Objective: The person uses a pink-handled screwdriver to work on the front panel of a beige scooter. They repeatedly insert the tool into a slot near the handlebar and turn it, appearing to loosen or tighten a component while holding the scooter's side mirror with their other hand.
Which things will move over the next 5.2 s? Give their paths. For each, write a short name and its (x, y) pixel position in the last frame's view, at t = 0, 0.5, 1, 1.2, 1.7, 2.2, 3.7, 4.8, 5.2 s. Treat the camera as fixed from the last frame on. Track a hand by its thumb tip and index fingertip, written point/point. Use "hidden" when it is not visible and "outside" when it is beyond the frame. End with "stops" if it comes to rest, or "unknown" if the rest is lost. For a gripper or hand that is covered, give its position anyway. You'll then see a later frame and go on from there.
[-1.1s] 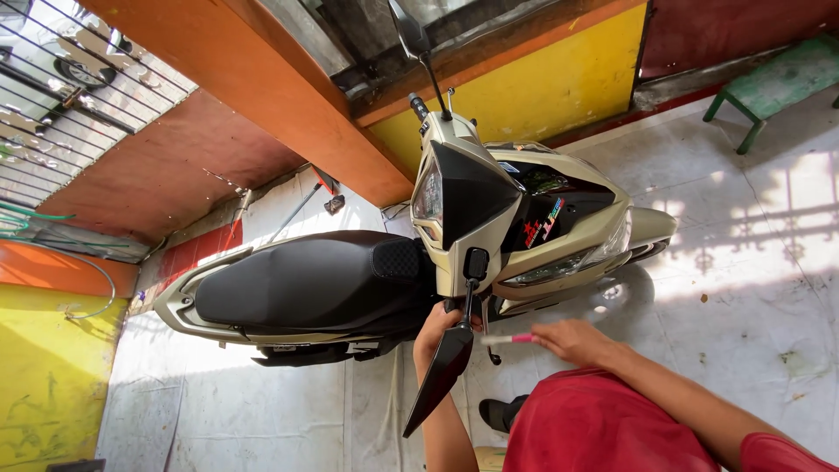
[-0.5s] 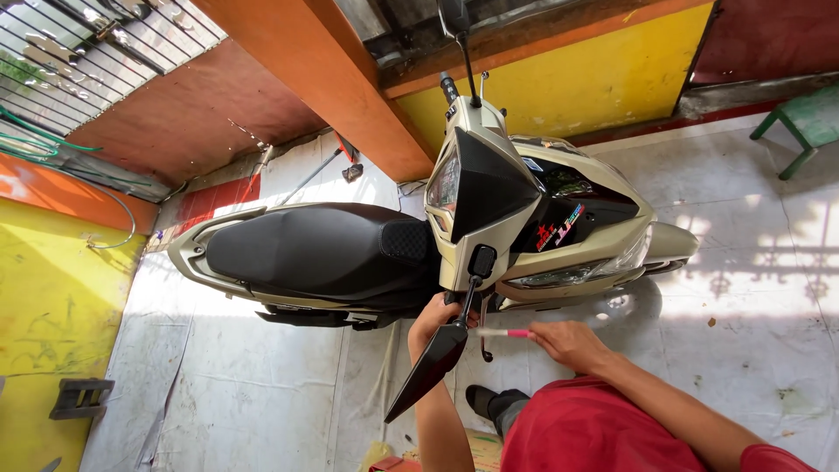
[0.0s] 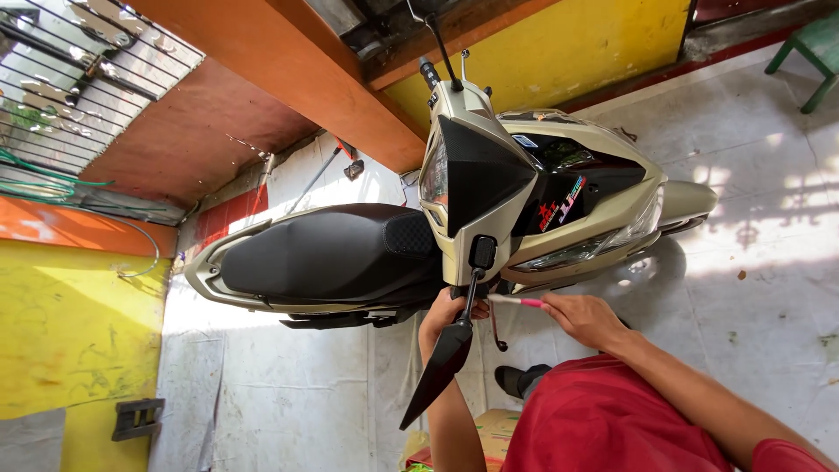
pink-handled tool: (524, 302) (521, 326) (523, 329) (523, 303) (520, 326) (515, 320) (513, 297) (514, 330) (511, 324)
left hand: (473, 297)/(481, 296) (466, 317)/(476, 297) (471, 313)/(476, 300) (470, 309)/(477, 299) (466, 300)/(475, 298) stops
right hand: (544, 311)/(550, 312) (541, 326)/(543, 325) (543, 329)/(545, 325) (543, 312)/(546, 308) (539, 326)/(540, 322) (532, 324)/(533, 317) (528, 303)/(530, 298) (529, 330)/(532, 325) (526, 326)/(530, 323)

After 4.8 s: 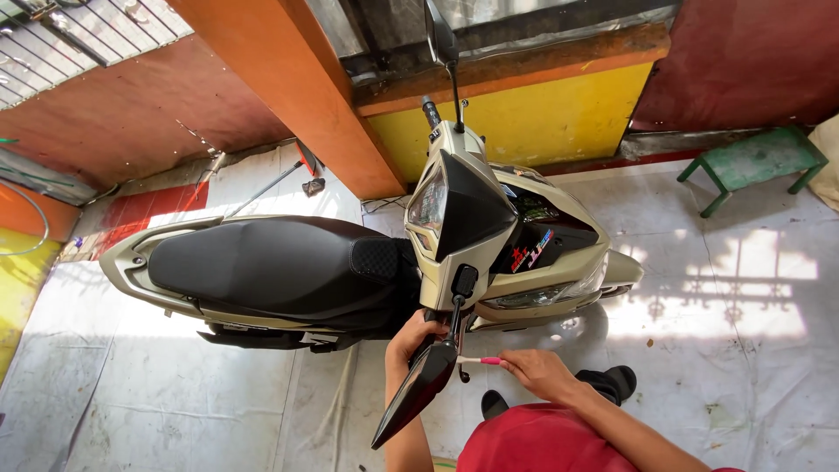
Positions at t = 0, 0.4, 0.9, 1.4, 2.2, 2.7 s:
pink-handled tool: (486, 361) (483, 355) (481, 364) (475, 357) (482, 361) (487, 341)

